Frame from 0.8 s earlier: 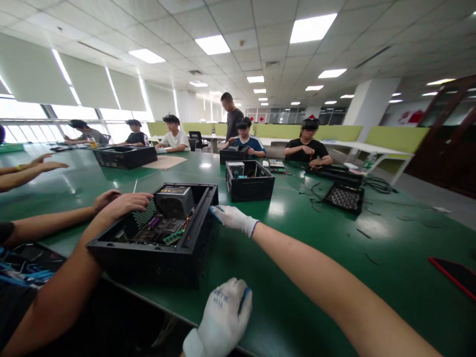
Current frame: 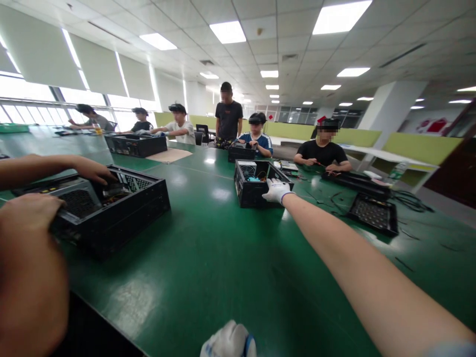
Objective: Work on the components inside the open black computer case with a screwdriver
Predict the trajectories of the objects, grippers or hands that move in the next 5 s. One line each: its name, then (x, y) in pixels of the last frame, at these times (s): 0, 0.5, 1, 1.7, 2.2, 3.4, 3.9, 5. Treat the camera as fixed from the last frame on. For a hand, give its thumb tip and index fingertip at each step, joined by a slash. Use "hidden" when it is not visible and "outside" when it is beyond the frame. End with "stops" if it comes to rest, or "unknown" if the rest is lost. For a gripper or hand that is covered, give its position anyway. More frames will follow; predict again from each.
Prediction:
black computer case with green motherboard: (260, 184) (265, 193) (287, 234) (329, 307) outside outside outside outside
CPU cooler with light blue fan: (254, 180) (254, 180) (254, 180) (254, 180) (254, 180) (308, 288) (321, 260) (326, 267)
left hand: (224, 272)/(235, 264) (245, 314)/(243, 294) (249, 340)/(249, 332) outside outside outside outside (329, 324)/(316, 301)
right hand: (265, 192)/(267, 185) (267, 200)/(268, 192) (288, 255)/(291, 240) outside unknown

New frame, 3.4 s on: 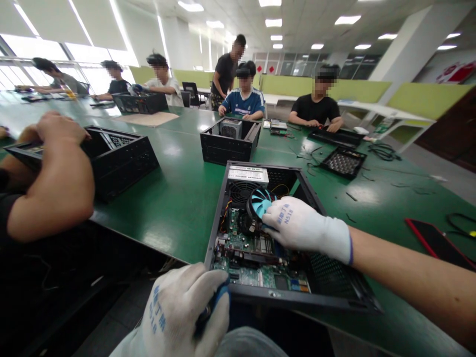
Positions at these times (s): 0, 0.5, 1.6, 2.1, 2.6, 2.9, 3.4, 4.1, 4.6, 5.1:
CPU cooler with light blue fan: (261, 205) (279, 191) (283, 194) stops
left hand: (222, 291)/(228, 280) (223, 291)/(228, 279) (267, 219)/(264, 210) (256, 232)/(259, 217) (253, 227)/(257, 215) stops
right hand: (266, 227)/(272, 226) (281, 206)/(284, 206) (285, 201)/(291, 202) (285, 204)/(289, 201) (285, 204)/(289, 201) (285, 205)/(288, 200) (285, 205)/(288, 200) (285, 206)/(289, 201) stops

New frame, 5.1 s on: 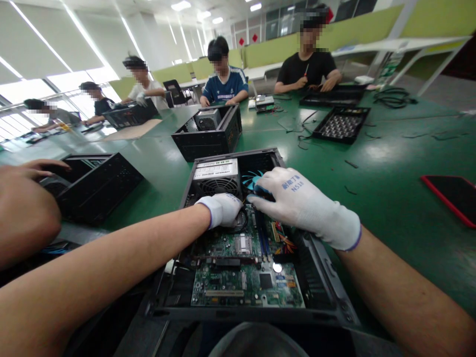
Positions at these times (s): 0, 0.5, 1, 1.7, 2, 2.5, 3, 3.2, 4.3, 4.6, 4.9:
black computer case with green motherboard: (245, 239) (245, 239) (245, 239) (245, 239) (245, 239) (245, 239) (245, 239) (244, 244) (134, 214) (74, 190) (74, 190)
left hand: (237, 224)/(238, 213) (238, 225)/(239, 213) (236, 224)/(237, 213) (238, 226)/(238, 212) (236, 230)/(240, 212) (237, 232)/(239, 215) (242, 231)/(245, 206) (253, 213)/(246, 208) (192, 275)/(192, 258) (187, 245)/(191, 245) (190, 244)/(193, 245)
right hand: (249, 200)/(261, 194) (250, 199)/(260, 193) (250, 200)/(260, 193) (250, 200)/(260, 192) (250, 199)/(260, 192) (251, 198)/(260, 193) (252, 191)/(258, 188) (275, 190)/(286, 165) (165, 183)/(176, 168) (155, 185)/(166, 168) (201, 145)/(203, 136)

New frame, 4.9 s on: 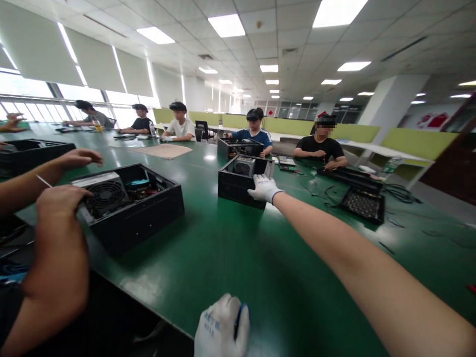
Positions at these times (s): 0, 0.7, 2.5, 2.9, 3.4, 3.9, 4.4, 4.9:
black computer case with dark motherboard: (245, 180) (241, 182) (365, 347) (372, 354) (378, 352) (374, 353) (372, 349) (369, 349)
CPU cooler with dark blue fan: hidden hidden (322, 293) (296, 281) (313, 276) (336, 267) (328, 255) (346, 265)
left hand: (242, 306)/(242, 308) (239, 304)/(240, 312) outside outside outside outside outside outside

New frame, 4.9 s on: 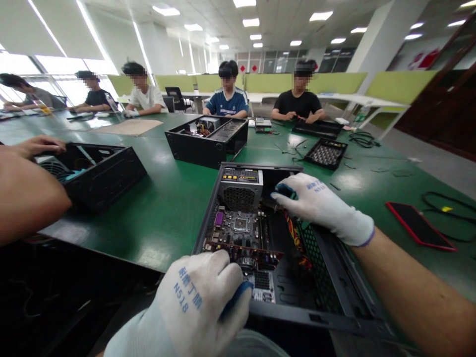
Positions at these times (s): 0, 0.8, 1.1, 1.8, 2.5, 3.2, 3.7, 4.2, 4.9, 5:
left hand: (243, 284)/(233, 296) (243, 228)/(250, 216) (239, 232)/(248, 218) (243, 228)/(245, 218) stops
right hand: (274, 195)/(278, 191) (277, 199)/(278, 192) (276, 202)/(277, 193) (276, 201)/(279, 196) (277, 202)/(279, 196) (276, 202)/(279, 197) (276, 202)/(280, 197) (277, 202)/(279, 195) (279, 198)/(278, 190) (286, 195)/(285, 185)

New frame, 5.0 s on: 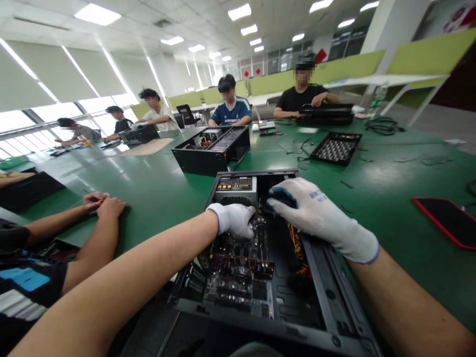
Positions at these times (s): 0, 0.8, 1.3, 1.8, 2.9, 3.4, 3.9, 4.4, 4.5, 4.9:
black computer case with dark motherboard: (262, 263) (224, 236) (146, 216) (107, 199) stops
wide black computer case with drive bays: (212, 150) (212, 150) (212, 150) (210, 153) (218, 175) (242, 210) (263, 236) (266, 246) (265, 248) (264, 251)
bundle of red, yellow and black power cables: hidden hidden hidden hidden (205, 207) (205, 207) (205, 207) (205, 207) (205, 207) (220, 212)
left hand: (252, 235)/(251, 219) (172, 242)/(181, 244) (196, 260)/(205, 253) (195, 250)/(201, 251) (194, 248)/(198, 246) (189, 227)/(192, 220) (207, 269)/(194, 278) (224, 325)/(207, 303) (224, 326)/(206, 301) (224, 319)/(199, 304)
right hand: (271, 202)/(273, 190) (273, 216)/(273, 191) (168, 196)/(171, 188) (207, 171)/(209, 159) (224, 188)/(231, 183) (287, 257)/(282, 241) unknown

